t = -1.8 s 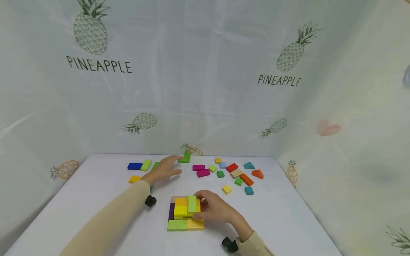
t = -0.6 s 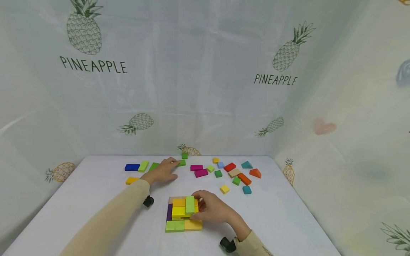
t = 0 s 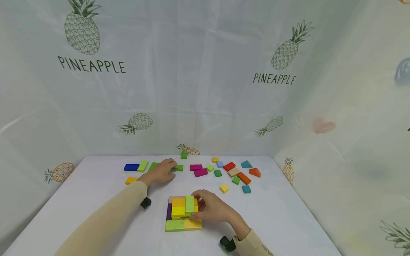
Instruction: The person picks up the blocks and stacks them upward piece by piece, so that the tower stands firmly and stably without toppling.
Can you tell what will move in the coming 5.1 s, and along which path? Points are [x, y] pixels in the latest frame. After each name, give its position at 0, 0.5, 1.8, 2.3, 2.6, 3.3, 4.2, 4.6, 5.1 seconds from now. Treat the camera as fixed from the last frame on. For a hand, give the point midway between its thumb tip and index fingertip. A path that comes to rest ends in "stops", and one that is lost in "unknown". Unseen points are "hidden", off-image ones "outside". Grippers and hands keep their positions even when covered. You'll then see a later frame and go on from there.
green rectangular block: [177, 168] [176, 173] [175, 190] [179, 205] stops
left hand: [176, 174] [176, 176] [177, 194] [182, 209] [184, 210] [184, 210] [164, 191] [145, 192] [144, 193]

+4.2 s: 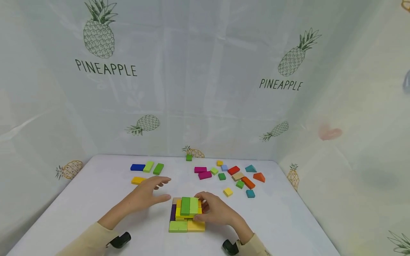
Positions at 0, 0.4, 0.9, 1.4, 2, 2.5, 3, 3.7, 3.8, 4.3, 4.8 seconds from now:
teal rectangular block: [149, 189] [149, 189] [151, 189] [155, 192] [173, 190] [188, 197] stops
left hand: [170, 192] [151, 191] [150, 192] [152, 196] [172, 194] [187, 199] stops
right hand: [193, 213] [193, 213] [194, 212] [193, 212] [193, 208] [193, 203] [194, 206] stops

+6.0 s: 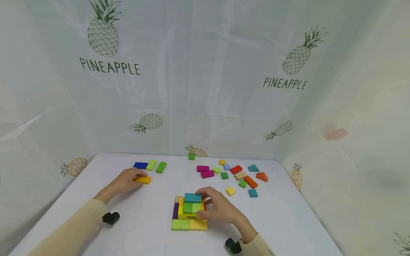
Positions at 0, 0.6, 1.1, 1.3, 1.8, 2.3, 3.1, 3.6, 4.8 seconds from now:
yellow rectangular block: [143, 180] [149, 183] [167, 188] [175, 194] [187, 202] [190, 204] stops
left hand: [143, 184] [147, 186] [165, 193] [174, 199] [187, 207] [190, 210] [191, 208] [168, 175] [161, 170]

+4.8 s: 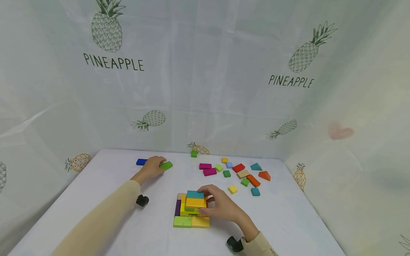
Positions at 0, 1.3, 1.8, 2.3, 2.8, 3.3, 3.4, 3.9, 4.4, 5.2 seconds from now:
green rectangular block: [166, 166] [178, 176] [187, 187] [193, 192] [195, 193] stops
left hand: [164, 167] [177, 179] [187, 189] [193, 195] [191, 196] [192, 196] [192, 196] [191, 191] [168, 168] [156, 166]

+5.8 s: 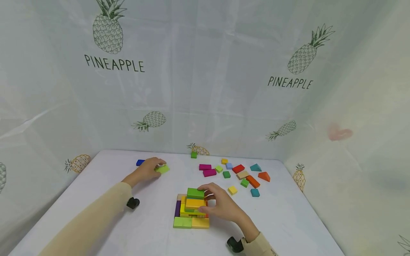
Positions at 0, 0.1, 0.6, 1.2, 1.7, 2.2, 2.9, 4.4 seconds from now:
light green rectangular block: [163, 169] [163, 171] [165, 175] [178, 177] [187, 192] [194, 198] stops
left hand: [162, 171] [162, 173] [164, 178] [176, 181] [186, 196] [193, 202] [194, 204] [191, 198]

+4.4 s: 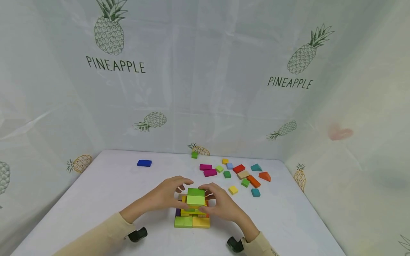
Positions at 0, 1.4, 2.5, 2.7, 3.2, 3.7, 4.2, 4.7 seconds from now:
dark blue rectangular block: [145, 163] [145, 164] [176, 172] [181, 177] [191, 186] [197, 189] stops
left hand: [191, 198] [143, 167] [172, 175] [179, 180] [189, 190] [194, 192] stops

